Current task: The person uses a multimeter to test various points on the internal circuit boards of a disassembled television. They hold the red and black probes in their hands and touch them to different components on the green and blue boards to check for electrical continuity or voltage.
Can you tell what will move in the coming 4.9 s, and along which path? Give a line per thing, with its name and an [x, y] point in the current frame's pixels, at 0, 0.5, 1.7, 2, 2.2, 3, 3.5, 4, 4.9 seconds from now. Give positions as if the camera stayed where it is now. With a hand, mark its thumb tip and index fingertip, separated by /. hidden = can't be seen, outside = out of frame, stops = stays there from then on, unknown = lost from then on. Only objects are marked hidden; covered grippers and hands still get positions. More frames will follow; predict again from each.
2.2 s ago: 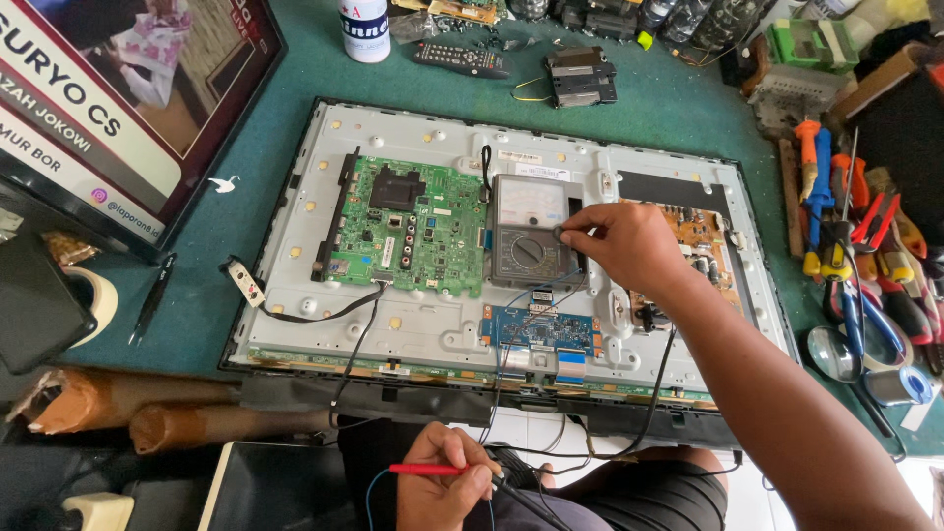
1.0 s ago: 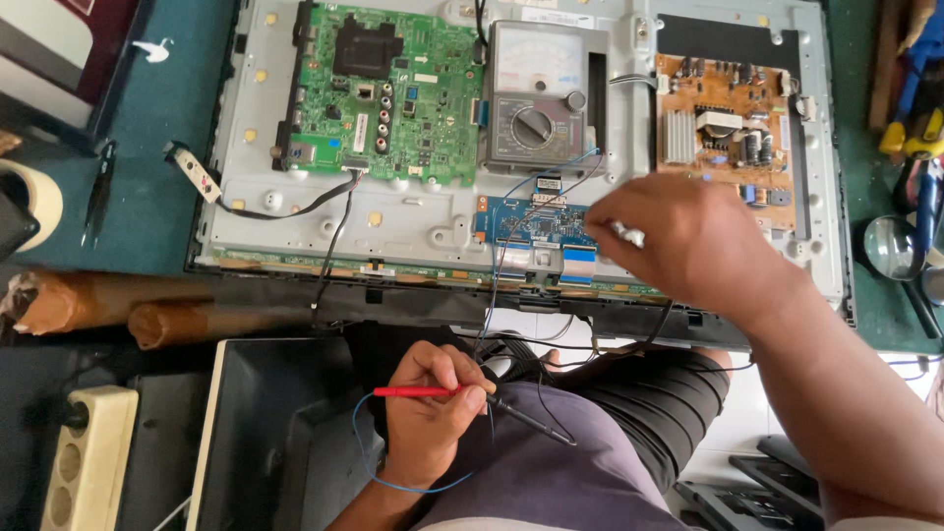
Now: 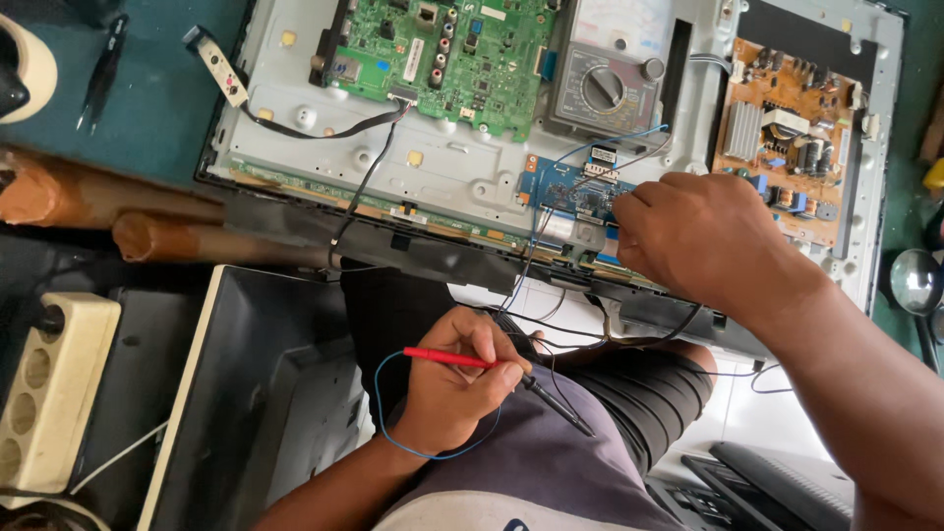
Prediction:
red multimeter probe: [450, 358] [452, 355] [465, 354] [464, 354] [487, 351] [584, 303] [566, 319] [473, 385] [219, 262]
black multimeter probe: [556, 404] [562, 403] [574, 407] [572, 408] [582, 420] [645, 396] [647, 404] [609, 476] [308, 234]
left hand: [518, 377]/[488, 366] [521, 375]/[492, 366] [531, 376]/[502, 364] [529, 374]/[502, 362] [555, 379]/[545, 348] [637, 356]/[608, 246] [630, 364]/[605, 250] [547, 407]/[537, 375] [254, 239]/[232, 230]
right hand: [632, 239]/[650, 241] [628, 238]/[646, 244] [624, 241]/[638, 242] [629, 243]/[649, 240] [669, 231]/[665, 228] [647, 322]/[643, 263] [681, 347]/[712, 274] [577, 486]/[572, 441] [293, 239]/[283, 215]

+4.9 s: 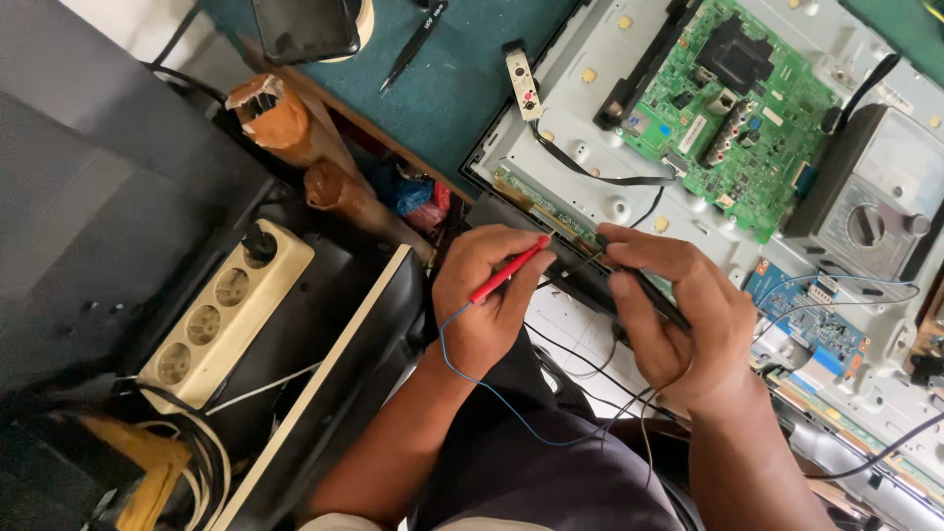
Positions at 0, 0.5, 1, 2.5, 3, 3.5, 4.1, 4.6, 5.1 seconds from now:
red multimeter probe: [507, 271] [525, 269] [505, 294] hidden hidden hidden outside [525, 370] [496, 273]
black multimeter probe: [649, 289] [670, 268] [764, 331] hidden hidden outside outside [829, 420] [675, 266]
thin black cable: [631, 226] [631, 226] [631, 226] [641, 297] [708, 311] [587, 163] [566, 196] stops
left hand: [548, 262]/[537, 248] [560, 252]/[552, 242] [539, 283]/[530, 271] [557, 373]/[541, 336] [741, 232]/[785, 206] outside [845, 507]/outside [561, 362]/[571, 333] [528, 268]/[513, 260]
right hand: [627, 287]/[623, 260] [650, 259]/[655, 240] [771, 334]/[759, 311] unknown

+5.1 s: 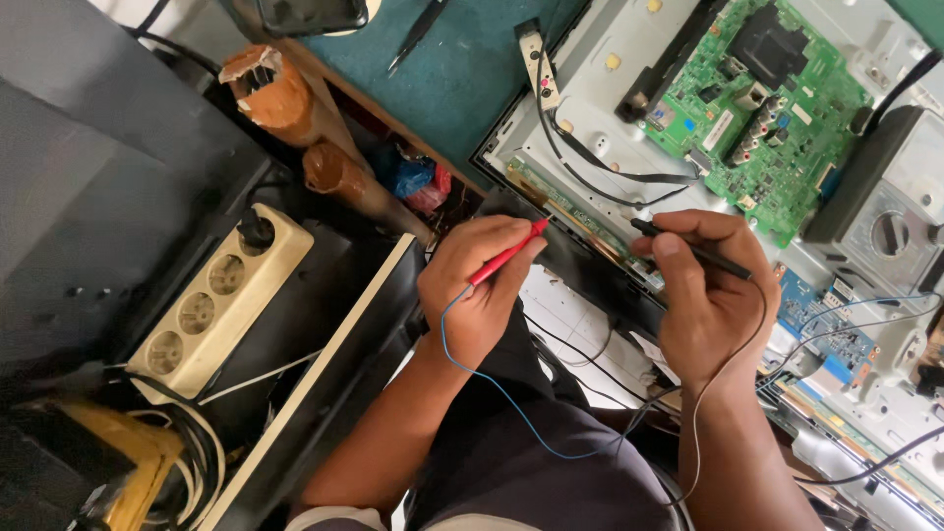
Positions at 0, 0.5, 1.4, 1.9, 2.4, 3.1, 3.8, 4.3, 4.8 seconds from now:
red multimeter probe: [507, 254] [526, 258] [529, 254] [533, 252] [542, 252] [533, 248] [528, 228] stops
black multimeter probe: [693, 251] [652, 250] [623, 240] [619, 238] [643, 239] [633, 240] [624, 246] [626, 248] [637, 243]
left hand: [540, 250]/[527, 240] [556, 248]/[539, 240] [553, 237]/[543, 239] [556, 240]/[549, 239] [567, 233]/[560, 241] [563, 232]/[553, 236] [566, 218]/[549, 213] stops
right hand: [671, 242]/[665, 233] [631, 247]/[632, 233] [598, 233]/[594, 218] [598, 235]/[593, 217] [619, 229]/[614, 215] [603, 238]/[606, 218] [599, 236]/[599, 225] [602, 235]/[600, 224] [620, 237]/[616, 223]

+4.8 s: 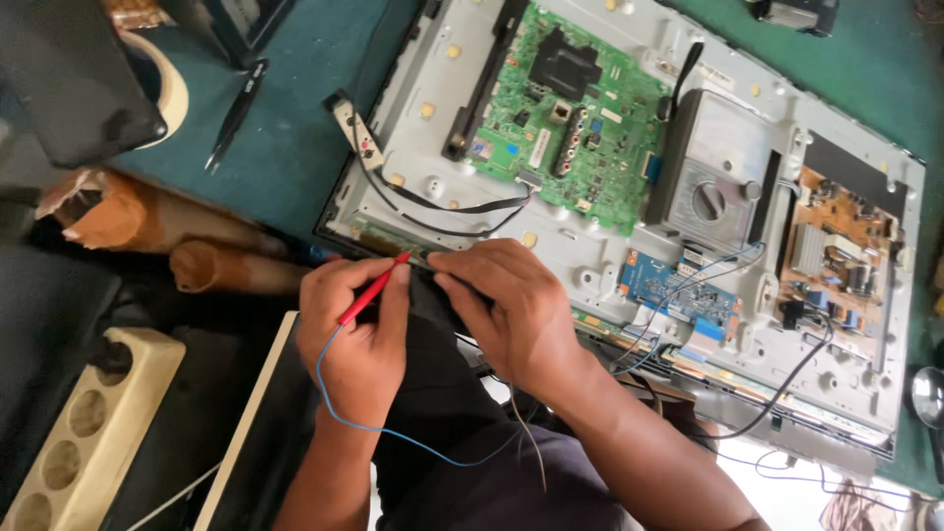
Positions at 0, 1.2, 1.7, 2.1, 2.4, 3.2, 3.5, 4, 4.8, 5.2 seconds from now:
red multimeter probe: [373, 291] [366, 293] [367, 294] [361, 299] [362, 314] [367, 308] [367, 306] [377, 301] [361, 301] [362, 300]
left hand: [401, 274]/[389, 274] [394, 278]/[381, 277] [395, 278]/[380, 277] [389, 278]/[379, 281] [391, 287]/[382, 296] [392, 283]/[382, 291] [393, 282]/[383, 289] [401, 277]/[395, 285] [386, 279]/[374, 285] [390, 278]/[377, 282]
right hand: [443, 283]/[435, 271] [443, 291]/[432, 274] [445, 292]/[434, 274] [440, 287]/[434, 269] [456, 281]/[449, 260] [428, 281]/[419, 271] [429, 283]/[419, 271] [439, 282]/[429, 270] [428, 291]/[419, 277] [426, 287]/[414, 273]

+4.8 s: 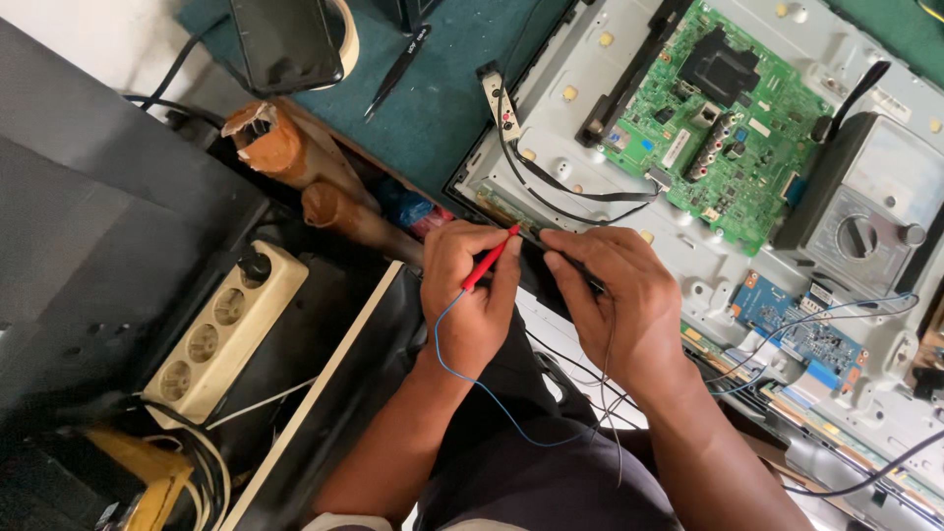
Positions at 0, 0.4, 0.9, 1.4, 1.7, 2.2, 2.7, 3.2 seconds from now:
red multimeter probe: [490, 258] [490, 257] [494, 256] [498, 256] [496, 255] [498, 256] [489, 271] [499, 277]
black multimeter probe: [577, 265] [574, 265] [575, 262] [591, 264] [589, 264] [582, 263] [675, 349] [744, 477]
left hand: [516, 243]/[505, 246] [521, 243]/[509, 244] [525, 240]/[513, 242] [524, 238]/[514, 243] [522, 237]/[513, 243] [521, 239]/[512, 244] [513, 259]/[508, 261] [523, 262]/[514, 266]
right hand: [556, 262]/[549, 247] [555, 258]/[546, 242] [557, 259]/[551, 243] [572, 256]/[562, 238] [569, 256]/[559, 238] [562, 260]/[556, 244] [646, 347]/[653, 326] [717, 468]/[727, 460]

